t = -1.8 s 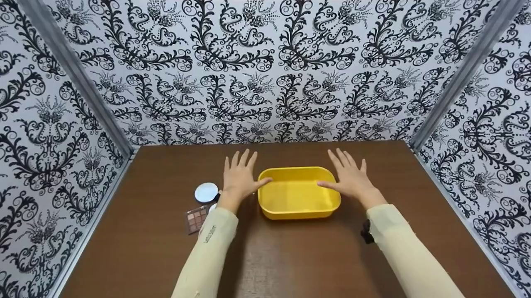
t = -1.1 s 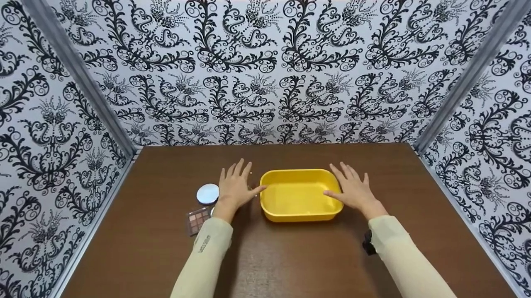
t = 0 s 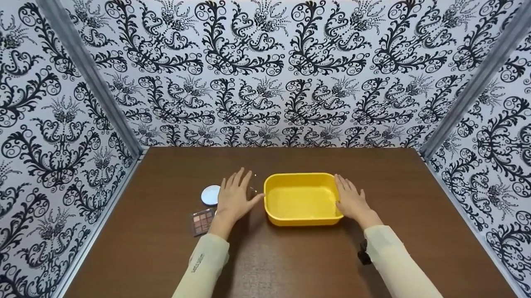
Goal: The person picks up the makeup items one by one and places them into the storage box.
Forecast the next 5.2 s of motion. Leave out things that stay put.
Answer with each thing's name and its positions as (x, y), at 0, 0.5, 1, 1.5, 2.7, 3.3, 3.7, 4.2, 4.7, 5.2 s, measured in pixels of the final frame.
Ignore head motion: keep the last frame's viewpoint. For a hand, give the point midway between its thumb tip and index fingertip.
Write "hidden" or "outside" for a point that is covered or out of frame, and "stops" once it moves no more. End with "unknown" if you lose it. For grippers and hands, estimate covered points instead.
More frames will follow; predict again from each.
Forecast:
small white cosmetic jar: (223, 213) (223, 213) (223, 213) (223, 213) (223, 213) (228, 214) (228, 214) (230, 214) (233, 209) (243, 201)
left hand: (259, 184) (253, 187) (246, 191) (239, 196) (229, 217) (227, 217) (228, 218) (229, 219) (232, 212) (242, 204)

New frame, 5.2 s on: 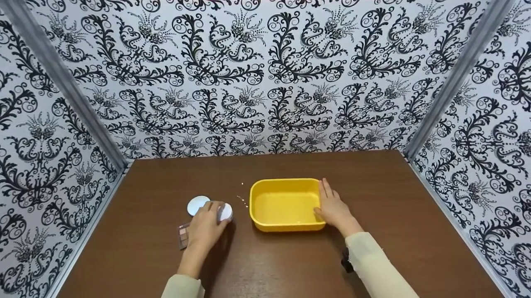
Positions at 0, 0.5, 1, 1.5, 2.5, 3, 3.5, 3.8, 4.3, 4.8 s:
small white cosmetic jar: (224, 212) (243, 198) (262, 192) (272, 193) (298, 199) (306, 200) (311, 200) (312, 200) (310, 198) (306, 198)
left hand: (228, 214) (247, 200) (265, 195) (276, 196) (300, 201) (307, 198) (311, 198) (310, 197) (312, 201) (301, 193)

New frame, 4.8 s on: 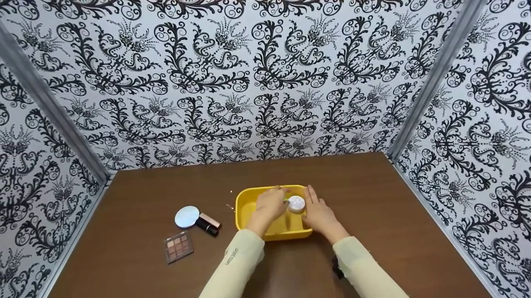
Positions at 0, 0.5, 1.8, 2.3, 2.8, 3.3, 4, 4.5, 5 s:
round pale blue compact: (187, 217) (187, 217) (187, 217) (187, 217) (188, 217) (188, 216) (185, 216) (186, 211) (194, 206)
left hand: (290, 198) (267, 192) (204, 204) (190, 216) (188, 221) (189, 221) (184, 220) (185, 215) (193, 209)

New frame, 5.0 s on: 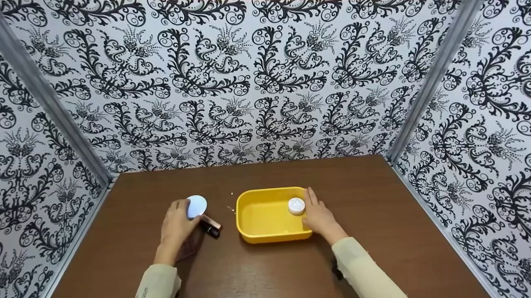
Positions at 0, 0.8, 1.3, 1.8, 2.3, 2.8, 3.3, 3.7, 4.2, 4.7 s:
round pale blue compact: (195, 207) (211, 203) (223, 200) (234, 199) (244, 198) (252, 199) (258, 202) (262, 204) (267, 207) (271, 211)
left hand: (195, 211) (212, 207) (224, 204) (236, 202) (245, 203) (252, 203) (258, 207) (264, 209) (269, 212) (272, 216)

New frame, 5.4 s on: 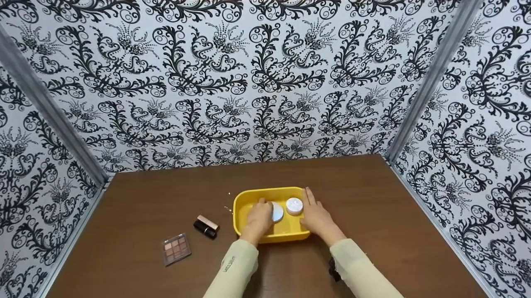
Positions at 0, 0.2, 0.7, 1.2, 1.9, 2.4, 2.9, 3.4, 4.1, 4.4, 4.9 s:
left hand: (272, 215) (273, 213) (274, 212) (277, 212) (277, 205) (266, 205) (246, 217) (220, 226) (188, 241) (183, 246) (180, 249)

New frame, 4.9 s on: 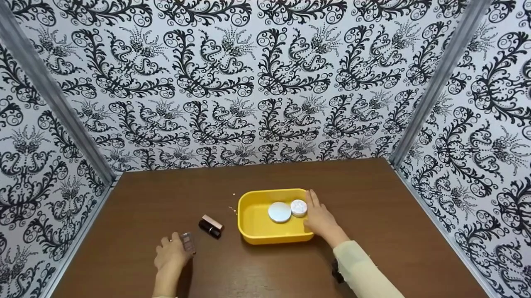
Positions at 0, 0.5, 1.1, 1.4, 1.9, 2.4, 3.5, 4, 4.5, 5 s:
square eyeshadow palette: (184, 245) (184, 245) (187, 248) (193, 236) (208, 223) (230, 212) (253, 213) (255, 214) (258, 214) (259, 217)
left hand: (185, 247) (185, 249) (186, 242) (191, 230) (208, 217) (231, 206) (256, 209) (258, 211) (260, 214) (259, 219)

